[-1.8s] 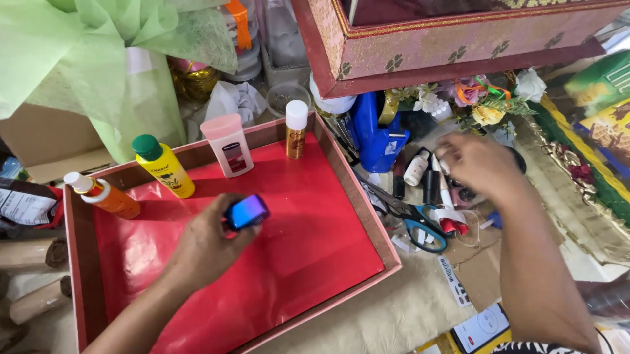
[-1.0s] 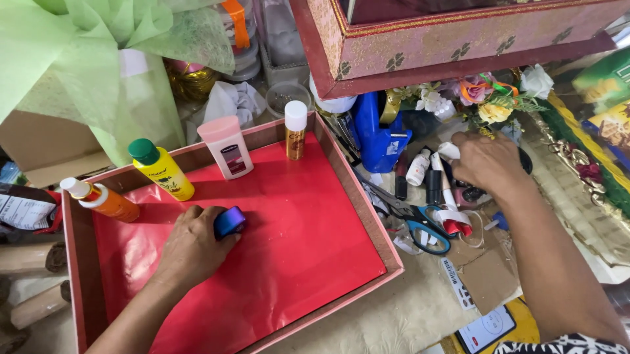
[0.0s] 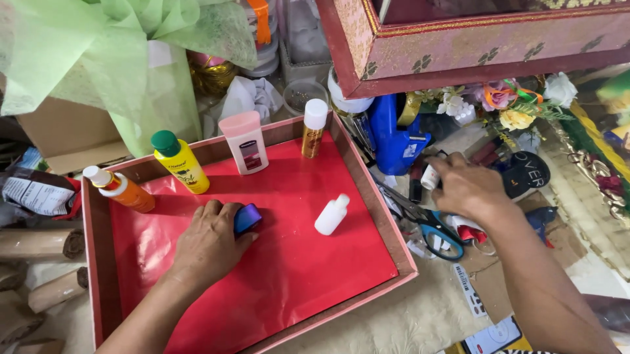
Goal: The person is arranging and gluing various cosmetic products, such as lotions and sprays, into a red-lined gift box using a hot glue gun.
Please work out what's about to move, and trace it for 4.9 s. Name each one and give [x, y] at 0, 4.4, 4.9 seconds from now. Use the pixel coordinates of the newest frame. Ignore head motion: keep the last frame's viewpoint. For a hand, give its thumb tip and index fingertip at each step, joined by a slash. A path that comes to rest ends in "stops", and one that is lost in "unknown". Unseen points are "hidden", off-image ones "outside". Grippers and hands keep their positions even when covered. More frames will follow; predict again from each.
small white bottle with printed label: [431, 175] [300, 252] [300, 252]
right hand: [435, 189]/[431, 157] [513, 177]/[510, 165] [516, 153]/[518, 156]

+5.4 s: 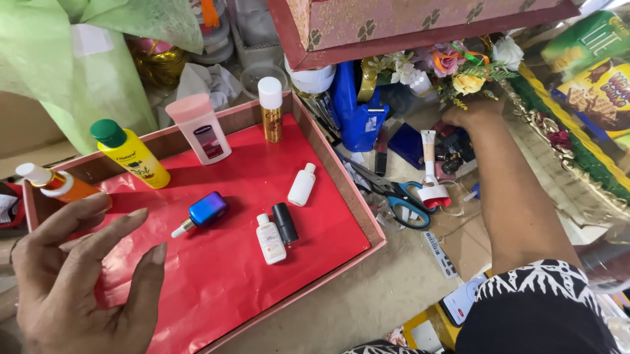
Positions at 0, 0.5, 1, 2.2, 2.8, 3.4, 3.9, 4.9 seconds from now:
pink lip gloss with black cap: hidden hidden hidden [457, 119] [375, 148] stops
dark red lip gloss: hidden hidden hidden [459, 132] [401, 157] stops
pink nail polish bottle: [443, 171] [443, 171] [443, 171] hidden hidden [442, 166] [418, 145] [389, 162]
left hand: [156, 238]/[133, 216] [173, 231]/[154, 204] [178, 238]/[163, 207] [177, 239]/[164, 209] [175, 240]/[166, 208] [181, 240]/[170, 208] stops
right hand: [445, 114]/[462, 103] [440, 118]/[456, 101] [430, 117]/[446, 117] [485, 121]/[480, 108] [425, 124]/[419, 111] [457, 161]/[455, 159] [437, 135]/[432, 134] [461, 147]/[453, 146]

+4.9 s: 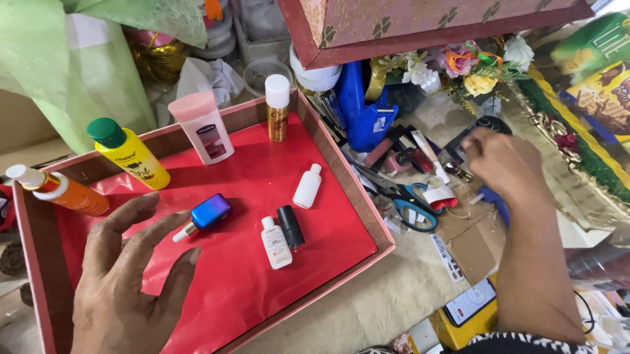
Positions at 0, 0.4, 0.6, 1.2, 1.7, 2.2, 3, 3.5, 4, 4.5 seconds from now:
blue iridescent dropper bottle: [208, 212] [208, 212] [208, 212] [208, 212] [208, 212] [208, 212] [210, 203] [203, 195] [202, 195] [215, 186]
dark nail polish with gold cap: [459, 173] [455, 171] [454, 171] [453, 166] [444, 151] [435, 137] stops
black rounded square compact: hidden [474, 148] [474, 148] [474, 148] [472, 162] [470, 178] stops
left hand: [189, 249]/[181, 214] [188, 252]/[179, 216] [193, 252]/[182, 218] [192, 250]/[183, 215] [194, 250]/[184, 216] [204, 255]/[195, 211] [200, 223]/[194, 197] [198, 207]/[200, 179] [213, 213]/[199, 178] [220, 205]/[209, 181]
right hand: [473, 151]/[464, 150] [469, 194]/[463, 170] [468, 193]/[465, 168] [472, 170]/[468, 174] [447, 138]/[449, 139] [474, 171]/[474, 162] [227, 199]/[233, 187] [226, 194]/[214, 186] [197, 193]/[195, 180] [212, 165]/[210, 167]

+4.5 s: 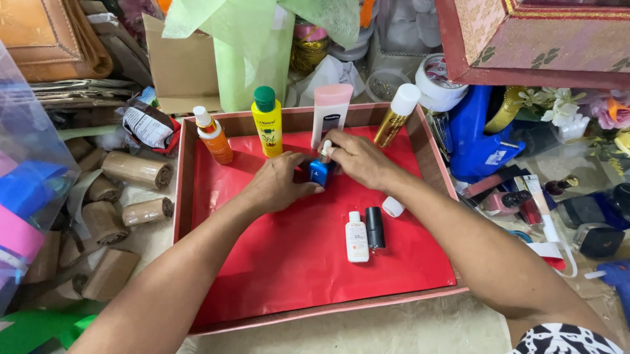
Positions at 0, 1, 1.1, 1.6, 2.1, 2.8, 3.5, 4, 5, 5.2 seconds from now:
blue iridescent dropper bottle: [320, 169] [304, 176] stops
small plain white bottle: [395, 205] [395, 205] [395, 205] [395, 205] [395, 200] [364, 241] stops
black cylindrical cosmetic bottle: [375, 228] [375, 228] [375, 228] [375, 228] [375, 228] [349, 240] stops
slim beige and white tube: [540, 206] [540, 206] [540, 206] [540, 206] [540, 206] [540, 206] [540, 206] [535, 194] [439, 219] [408, 216]
left hand: [318, 187]/[314, 163] [309, 198]/[301, 164] [307, 197]/[303, 166] [304, 200]/[301, 165] [348, 234]/[354, 207] [342, 262]/[357, 208] [342, 261]/[355, 209] [341, 261]/[354, 209] [352, 264]/[363, 207] [349, 263]/[361, 213]
right hand: [326, 149]/[322, 151] [320, 163]/[312, 150] [322, 161]/[313, 150] [368, 133]/[350, 120] [407, 217]/[394, 188] [373, 256]/[359, 235] [588, 213]/[560, 205] [551, 234]/[539, 186] [465, 244]/[448, 213] [428, 240]/[412, 209]

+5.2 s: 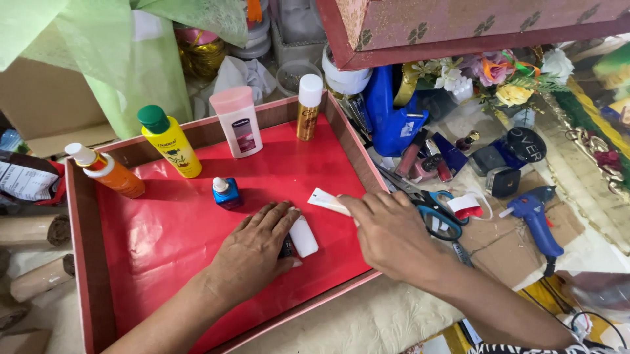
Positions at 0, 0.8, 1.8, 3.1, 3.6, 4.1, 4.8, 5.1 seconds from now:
small white bottle with printed label: hidden hidden hidden hidden [251, 262] [151, 206] [165, 202] [160, 207]
slim beige and white tube: [337, 205] [338, 222] stops
dark red lip gloss: [440, 165] [440, 165] [446, 152] [441, 162] stops
left hand: [297, 263]/[296, 210] [293, 263]/[295, 211] [291, 262]/[296, 211] [288, 271]/[267, 222] [266, 274]/[252, 228] [157, 205]/[157, 167] [178, 199]/[176, 183] [181, 197]/[173, 189]
right hand: [361, 223]/[341, 196] [441, 167]/[435, 141] [460, 177]/[448, 134] [343, 205]/[331, 177] [277, 206]/[279, 193] [248, 186]/[245, 173] [226, 178]/[222, 178] [231, 169]/[220, 170]

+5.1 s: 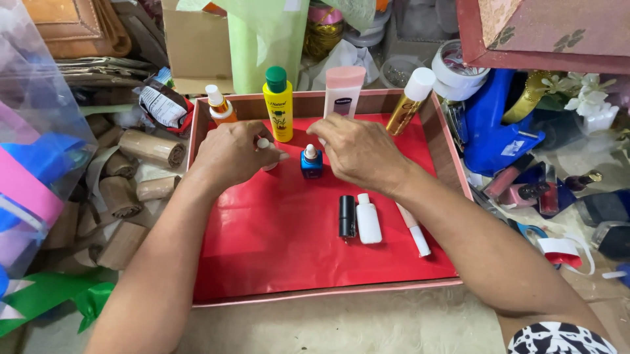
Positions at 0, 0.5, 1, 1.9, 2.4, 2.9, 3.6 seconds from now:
black cylindrical cosmetic bottle: [348, 217] [348, 217] [348, 217] [351, 211] [358, 185] [365, 191] [368, 216]
left hand: [275, 156]/[269, 147] [270, 156]/[281, 150] [283, 163]/[279, 134] [348, 234]/[357, 195] [354, 212]/[371, 162] [369, 220]/[377, 165] [372, 242]/[393, 187]
right hand: [328, 140]/[318, 139] [322, 139]/[314, 136] [328, 127]/[325, 122] [336, 115]/[327, 106] [397, 175]/[398, 177] [371, 214]/[373, 206] [393, 234]/[393, 229]

